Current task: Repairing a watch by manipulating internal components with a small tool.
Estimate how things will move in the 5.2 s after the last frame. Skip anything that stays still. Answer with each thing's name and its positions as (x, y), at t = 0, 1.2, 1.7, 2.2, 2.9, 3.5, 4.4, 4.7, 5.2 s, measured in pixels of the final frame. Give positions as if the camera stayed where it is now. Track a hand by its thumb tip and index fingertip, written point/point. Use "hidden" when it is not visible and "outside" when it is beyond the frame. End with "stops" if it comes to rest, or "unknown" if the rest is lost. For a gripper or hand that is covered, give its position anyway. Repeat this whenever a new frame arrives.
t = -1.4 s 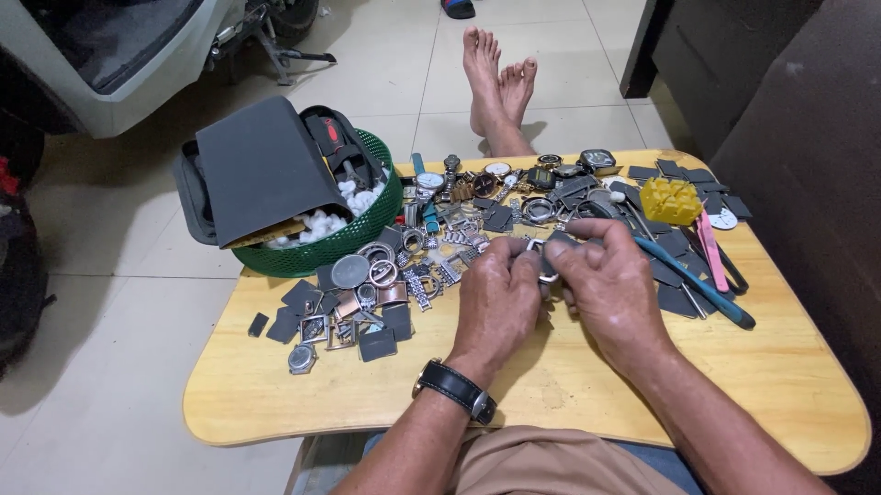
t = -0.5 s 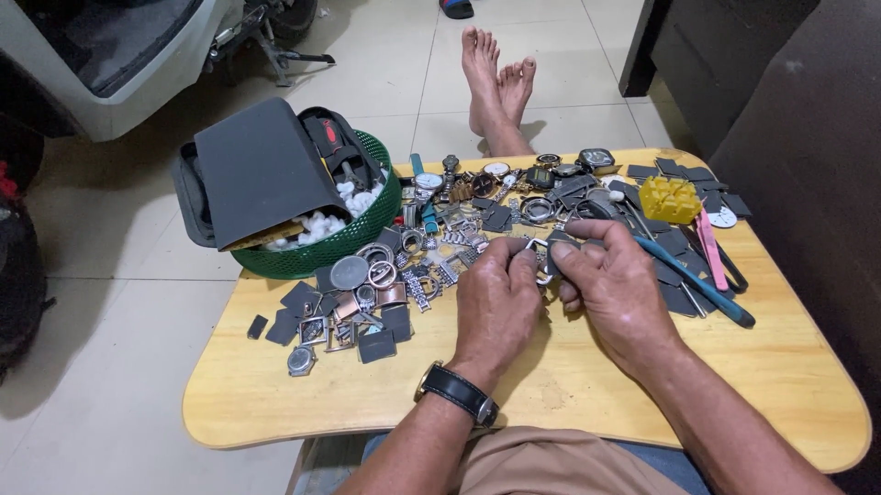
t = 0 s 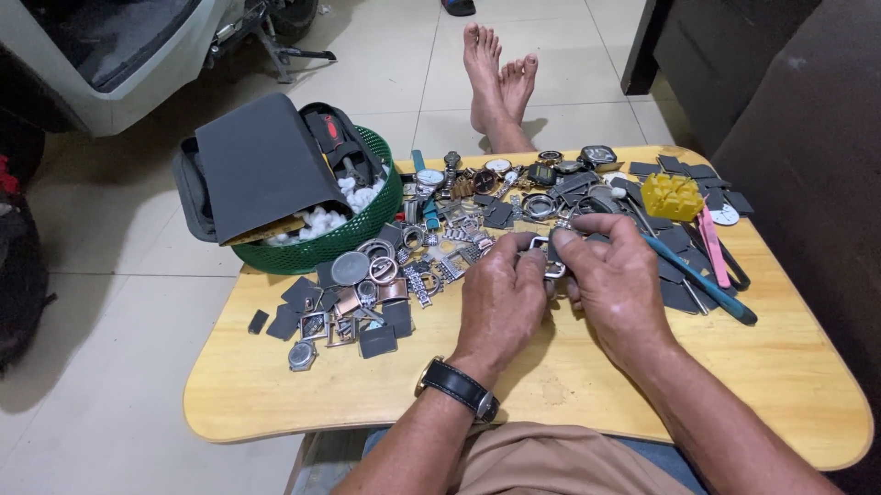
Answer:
left hand: (527, 253)/(538, 240) (523, 248)/(529, 233) (525, 254)/(530, 243) (523, 254)/(530, 238) (522, 252)/(531, 237) (524, 253)/(533, 237) (530, 258)/(532, 245) (530, 258)/(532, 232) (533, 256)/(539, 262)
right hand: (565, 234)/(579, 222) (551, 250)/(567, 227) (560, 234)/(574, 221) (564, 236)/(578, 224) (564, 239)/(565, 223) (561, 234)/(573, 223) (569, 231)/(580, 219) stops

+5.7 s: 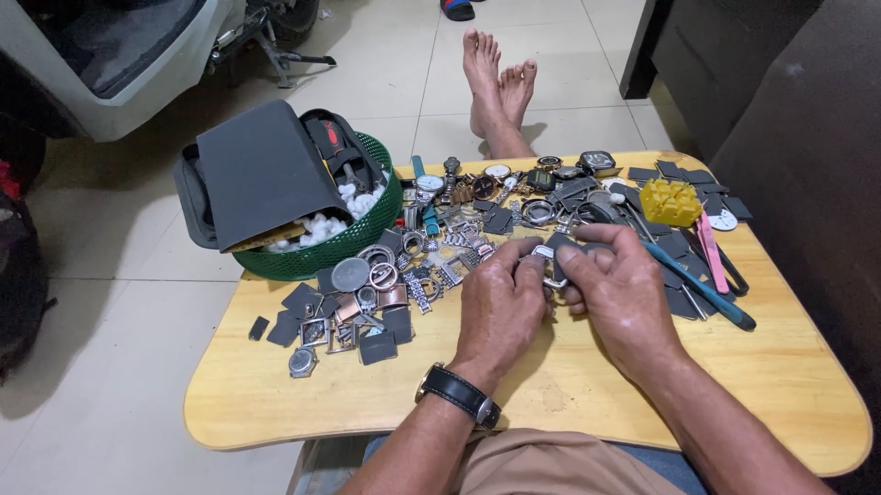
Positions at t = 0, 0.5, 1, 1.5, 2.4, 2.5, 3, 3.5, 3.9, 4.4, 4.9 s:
left hand: (525, 260)/(538, 245) (527, 258)/(537, 247) (534, 254)/(533, 242) (539, 262)/(536, 262) (545, 264)/(554, 253) (541, 260)/(551, 249) (525, 256)/(526, 247) (539, 260)/(540, 251) (540, 259)/(541, 240) (525, 255)/(526, 248) (526, 254)/(537, 252)
right hand: (563, 253)/(580, 234) (563, 244)/(575, 230) (563, 247)/(577, 231) (568, 243)/(580, 227) (575, 236)/(585, 229) (576, 233)/(587, 228) (558, 262)/(570, 238) (571, 244)/(583, 230) (571, 237)/(584, 227) (554, 258)/(572, 234) (562, 247)/(580, 232)

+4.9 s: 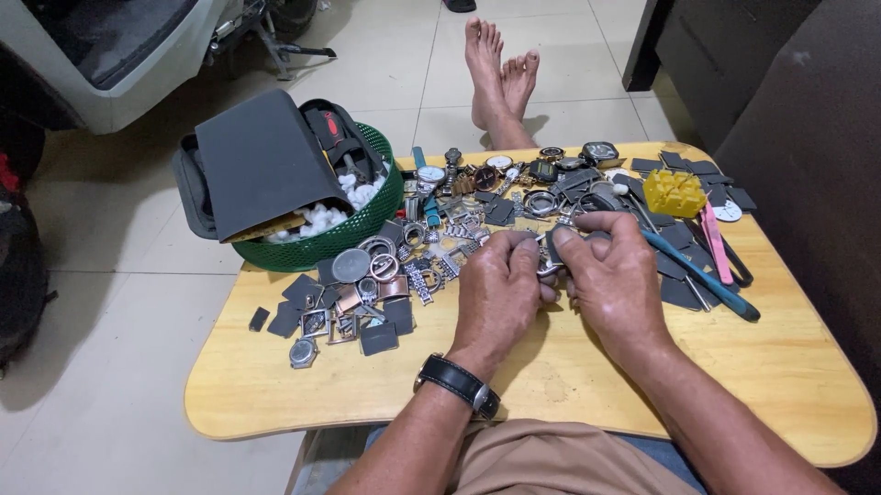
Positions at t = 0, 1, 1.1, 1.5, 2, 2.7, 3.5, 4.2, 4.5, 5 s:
silver rectangular watch case: (546, 257) (565, 264) (555, 262) (549, 257) (559, 261) (545, 253) (549, 257) (541, 252) (560, 263) (563, 265)
left hand: (527, 245)/(538, 243) (545, 255)/(550, 259) (535, 252)/(542, 256) (529, 246)/(536, 249) (540, 253)/(550, 247) (523, 248)/(528, 232) (526, 252)/(535, 236) (520, 252)/(524, 232) (538, 262)/(546, 242) (542, 264)/(551, 245)
right hand: (564, 238)/(581, 223) (583, 226)/(596, 219) (571, 235)/(588, 221) (573, 244)/(586, 227) (581, 236)/(596, 226) (564, 252)/(580, 230) (567, 237)/(586, 224) (562, 252)/(578, 232) (572, 229)/(583, 223) (568, 226)/(584, 220)

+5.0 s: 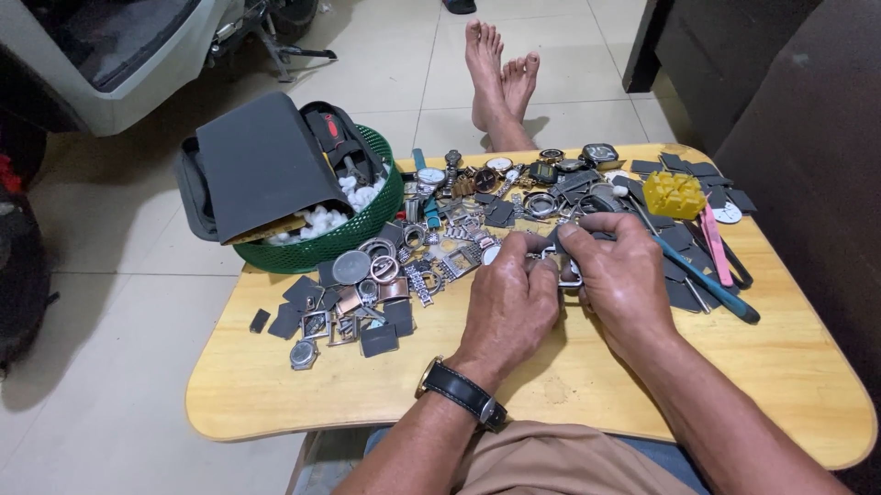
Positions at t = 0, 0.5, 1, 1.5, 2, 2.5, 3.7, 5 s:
silver rectangular watch case: (563, 267) (558, 266) (545, 259) (557, 260) (548, 260) (562, 263) stops
left hand: (542, 266)/(551, 247) (533, 262)/(546, 245) (522, 254)/(531, 238) (532, 253)/(535, 254) (522, 250)/(533, 246) (537, 254)/(544, 251) (541, 258)/(540, 255) (543, 259)/(545, 246)
right hand: (568, 228)/(584, 221) (571, 240)/(586, 226) (561, 257)/(578, 234) (578, 231)/(590, 221) (562, 253)/(582, 233) (573, 232)/(589, 220) stops

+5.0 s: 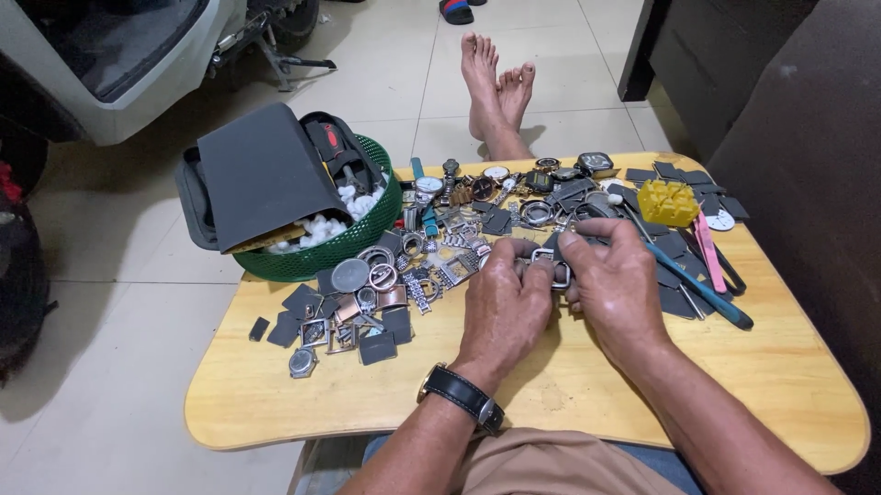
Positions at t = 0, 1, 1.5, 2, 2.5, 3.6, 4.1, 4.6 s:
silver rectangular watch case: (552, 269) (536, 263) (545, 264) (534, 262) (540, 263) (544, 267) (554, 272) (535, 265)
small dark gray sandpaper piece: (557, 246) (559, 248) (556, 251) (547, 268) (553, 253) stops
left hand: (538, 266)/(539, 252) (519, 258)/(517, 248) (524, 259)/(526, 258) (512, 256)/(518, 259) (521, 256)/(527, 261) (523, 256)/(529, 260) (528, 261)/(544, 267) (507, 254)/(523, 257)
right hand: (568, 235)/(580, 226) (548, 258)/(565, 238) (558, 243)/(566, 230) (543, 262)/(549, 244) (560, 248)/(576, 232) (564, 235)/(574, 228) (556, 238)/(565, 235) (550, 257)/(562, 240)

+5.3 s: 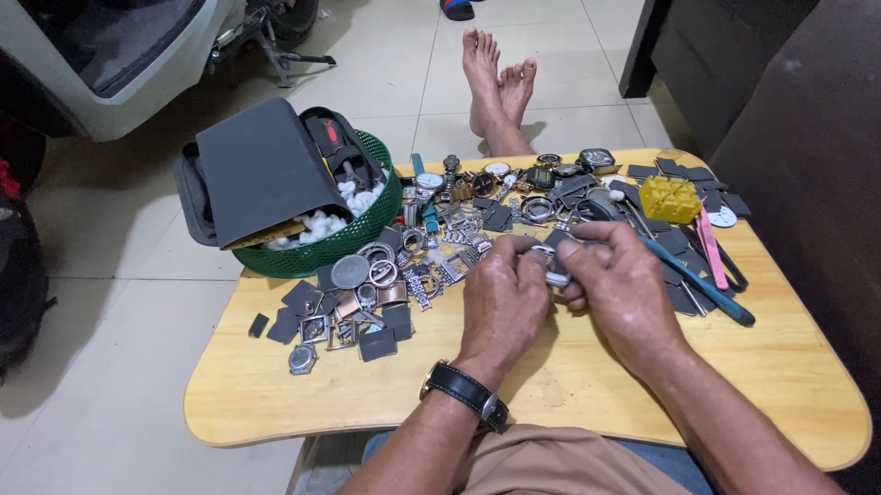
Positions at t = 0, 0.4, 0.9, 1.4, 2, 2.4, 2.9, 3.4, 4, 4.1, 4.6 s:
right hand: (568, 248)/(579, 234) (554, 258)/(572, 233) (575, 235)/(588, 225) (567, 254)/(581, 234) (568, 244)/(583, 234) (562, 255)/(577, 238) (572, 232)/(585, 227) (559, 248)/(577, 233) (567, 235)/(581, 227) (555, 252)/(574, 236) (573, 228)/(585, 222)

